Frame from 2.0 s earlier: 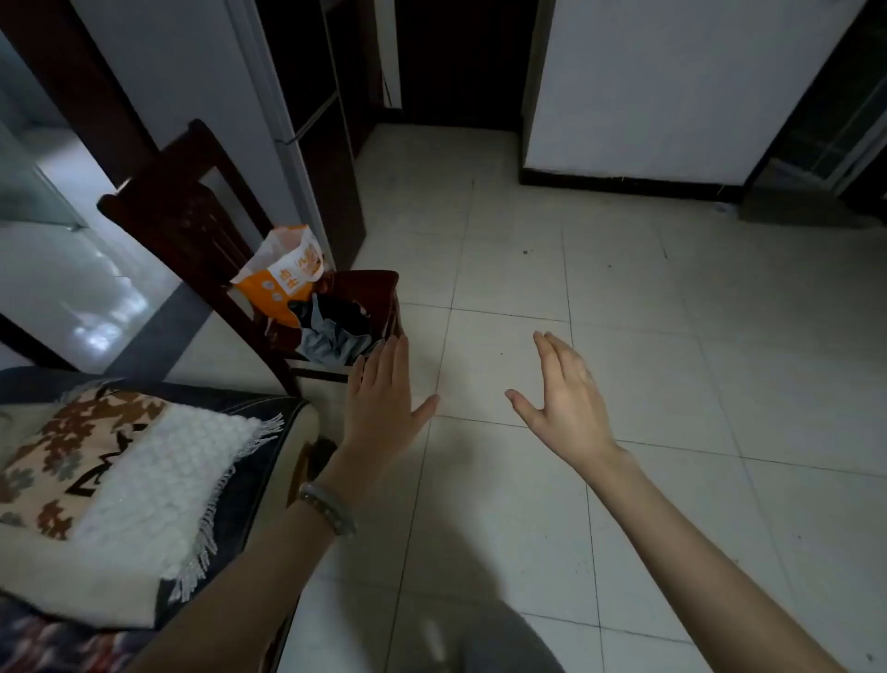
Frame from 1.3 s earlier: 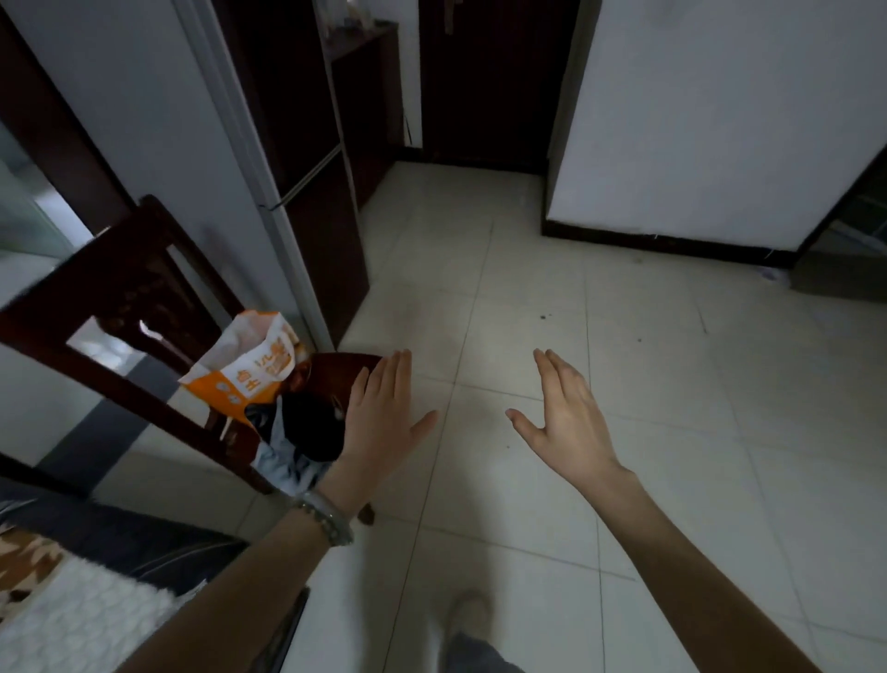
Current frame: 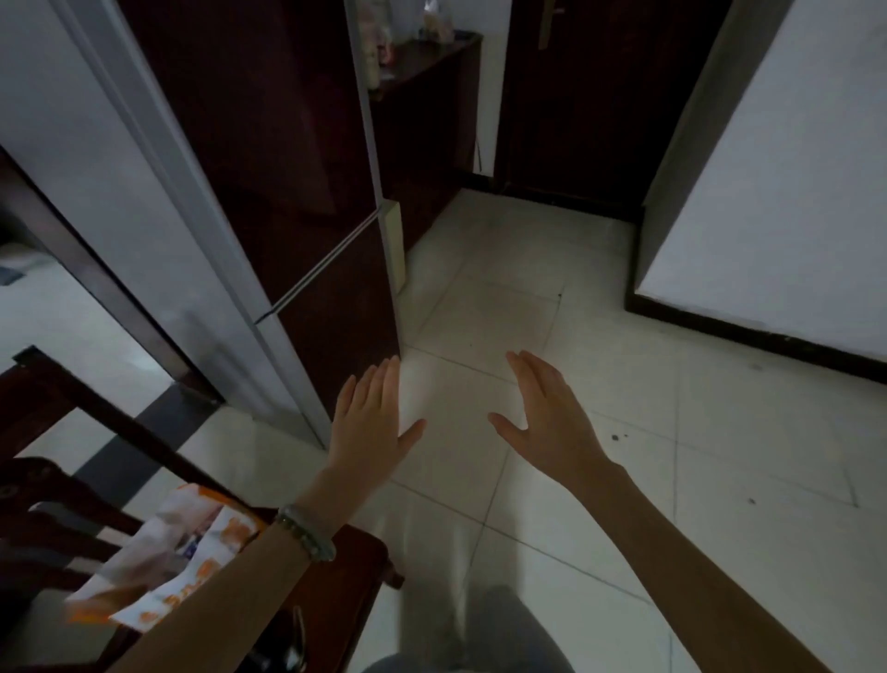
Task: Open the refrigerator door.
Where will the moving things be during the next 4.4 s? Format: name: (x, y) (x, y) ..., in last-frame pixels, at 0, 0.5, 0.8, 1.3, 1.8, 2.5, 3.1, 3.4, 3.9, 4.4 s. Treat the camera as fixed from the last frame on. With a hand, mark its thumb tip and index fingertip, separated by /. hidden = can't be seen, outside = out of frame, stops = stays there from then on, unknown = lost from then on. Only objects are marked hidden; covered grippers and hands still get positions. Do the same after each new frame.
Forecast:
upper refrigerator door: (256, 132) (256, 132) (256, 132) (256, 132) (256, 132) (245, 11) (289, 11) (333, 14) (442, 34) (463, 33)
left hand: (419, 425)/(386, 364) (400, 301)/(364, 265) (392, 260)/(352, 229) (295, 210)/(231, 188) (176, 90)/(77, 33) (164, 110)/(116, 94) (270, 116)/(232, 95) (389, 127)/(354, 74) (522, 133)/(500, 83) (552, 108)/(540, 60)
right hand: (490, 411)/(513, 351) (454, 276)/(459, 232) (427, 225)/(420, 200) (323, 194)/(303, 150) (189, 76)/outside (177, 102)/(121, 13) (283, 128)/(247, 41) (394, 119)/(375, 40) (536, 120)/(542, 43) (565, 100)/(581, 37)

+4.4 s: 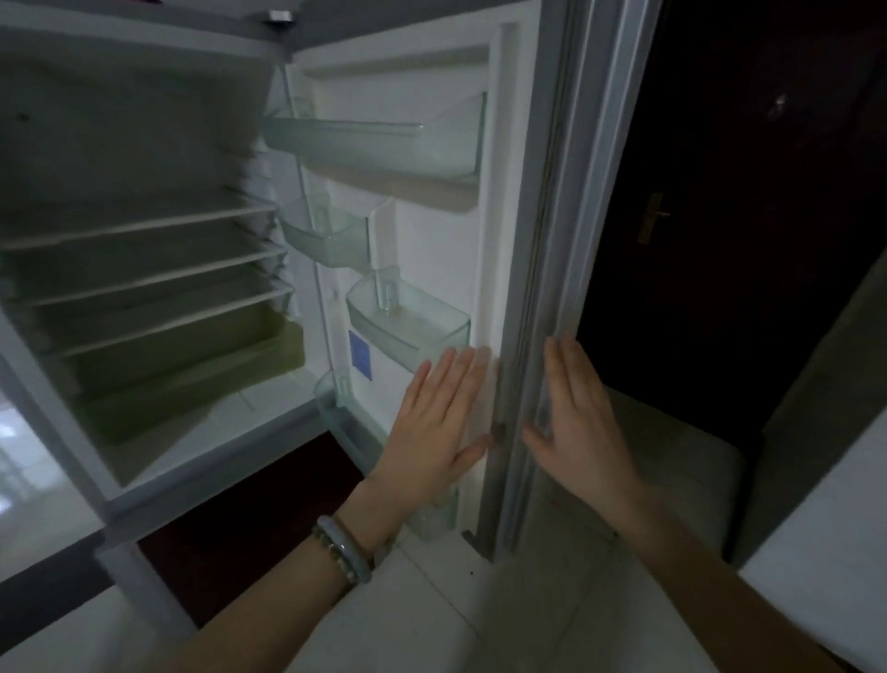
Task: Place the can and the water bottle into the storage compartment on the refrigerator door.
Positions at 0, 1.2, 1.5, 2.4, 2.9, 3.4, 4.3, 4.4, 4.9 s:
upper refrigerator door: (430, 278) (459, 230) stops
left hand: (492, 427)/(476, 360) (491, 335)/(488, 279) (501, 329)/(499, 273) (516, 307)/(508, 256) (373, 404)/(345, 361) (65, 665)/outside outside outside outside
right hand: (519, 417)/(551, 338) (526, 335)/(533, 282) (538, 321)/(542, 272) (541, 297)/(546, 251) (405, 387)/(388, 340) (130, 596)/(55, 563) outside outside outside

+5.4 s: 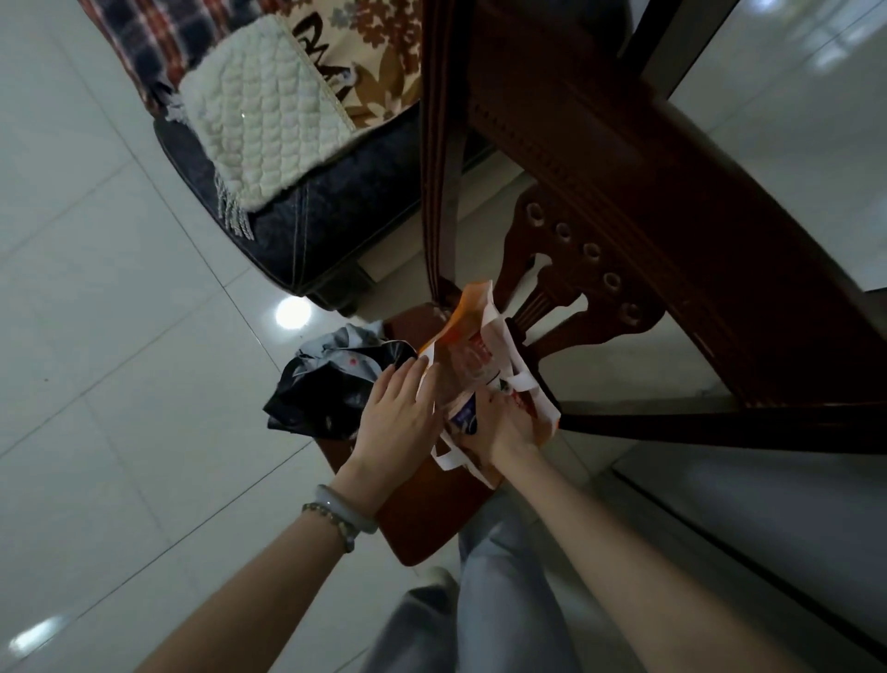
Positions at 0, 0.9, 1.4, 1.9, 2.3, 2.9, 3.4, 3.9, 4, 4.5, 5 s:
blue Pepsi can: (468, 415) (555, 390) (554, 417) outside outside hidden hidden hidden hidden hidden hidden
red-capped water bottle with red label: (474, 361) (481, 351) (475, 374) (491, 604) outside hidden hidden hidden hidden hidden hidden
left hand: (439, 417)/(428, 369) (500, 352)/(496, 365) (506, 380)/(480, 371) (537, 597)/(500, 517) outside unknown
right hand: (450, 428)/(476, 395) (538, 424)/(576, 357) (532, 455)/(572, 377) outside/(662, 669) outside unknown

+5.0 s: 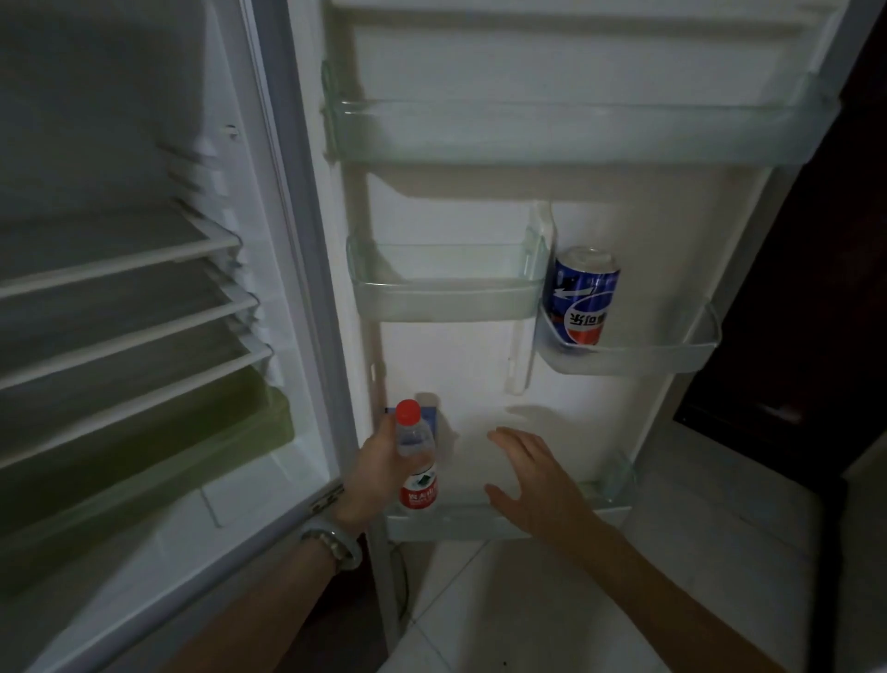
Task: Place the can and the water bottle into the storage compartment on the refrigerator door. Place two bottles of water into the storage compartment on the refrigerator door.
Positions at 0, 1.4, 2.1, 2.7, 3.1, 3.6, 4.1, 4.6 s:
left hand: (434, 455)/(414, 425) outside unknown
right hand: (485, 482)/(491, 436) outside/(313, 635) unknown

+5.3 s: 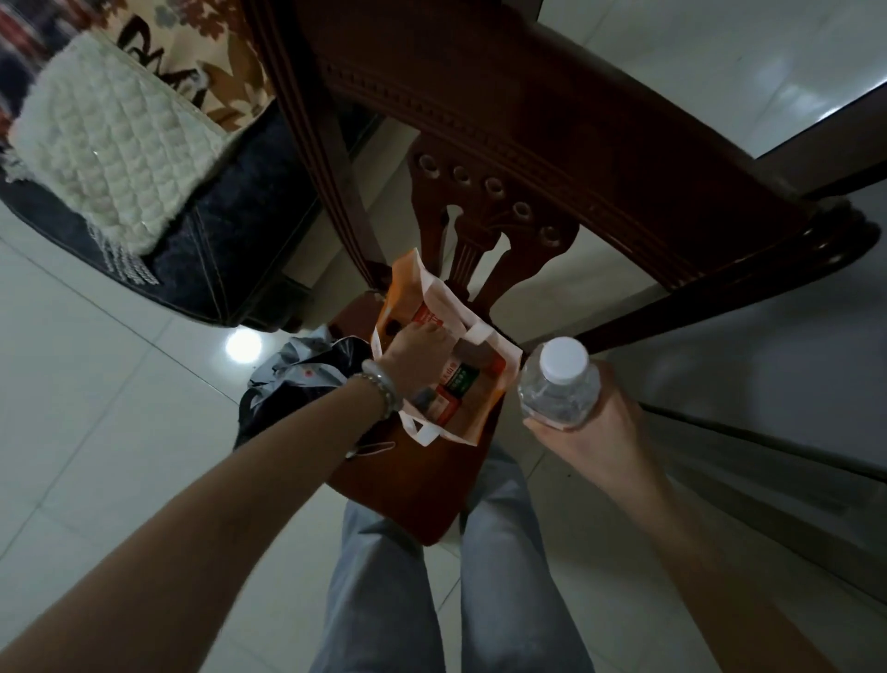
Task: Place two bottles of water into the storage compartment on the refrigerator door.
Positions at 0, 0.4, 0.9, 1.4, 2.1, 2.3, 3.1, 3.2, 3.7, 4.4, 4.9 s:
white-capped water bottle: (559, 384) (556, 365) (551, 357) (556, 364) (678, 536) outside outside outside hidden outside outside
red-capped water bottle with red label: (425, 318) (425, 318) (425, 318) (431, 327) (484, 474) outside outside outside hidden outside outside
left hand: (442, 357)/(451, 334) (459, 356)/(480, 332) (462, 347)/(474, 324) (454, 354)/(464, 318) (534, 547)/(485, 436) outside/(563, 656) outside outside unknown
right hand: (524, 423)/(561, 370) (515, 390)/(556, 345) (523, 382)/(554, 336) (533, 398)/(559, 349) (624, 591)/(693, 514) outside outside outside unknown

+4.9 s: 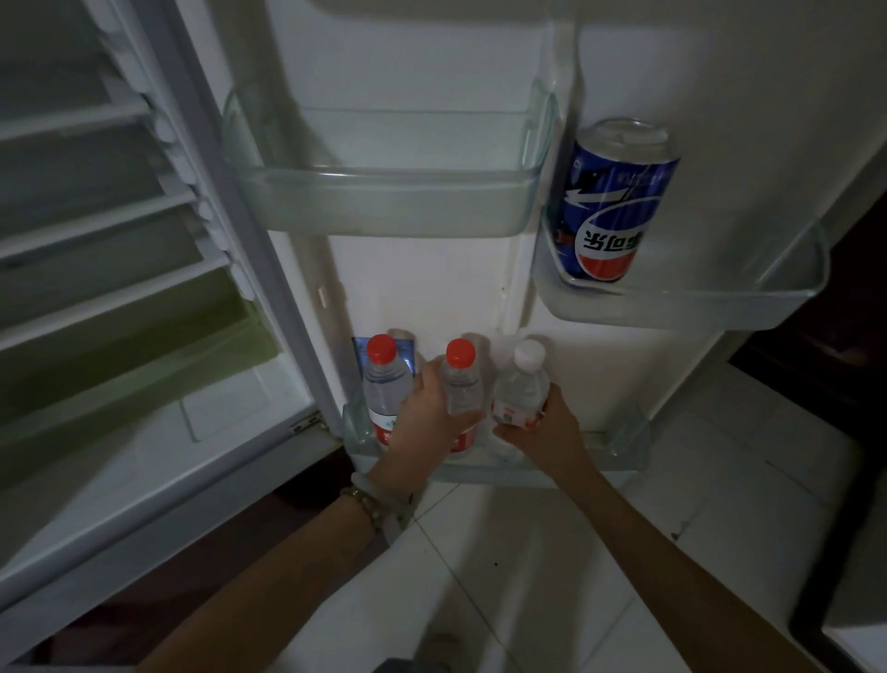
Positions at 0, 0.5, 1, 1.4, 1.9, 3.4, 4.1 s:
left hand: (483, 415)/(448, 368) (448, 508)/(409, 438) outside outside unknown
right hand: (492, 428)/(525, 387) (507, 499)/(529, 422) outside outside unknown

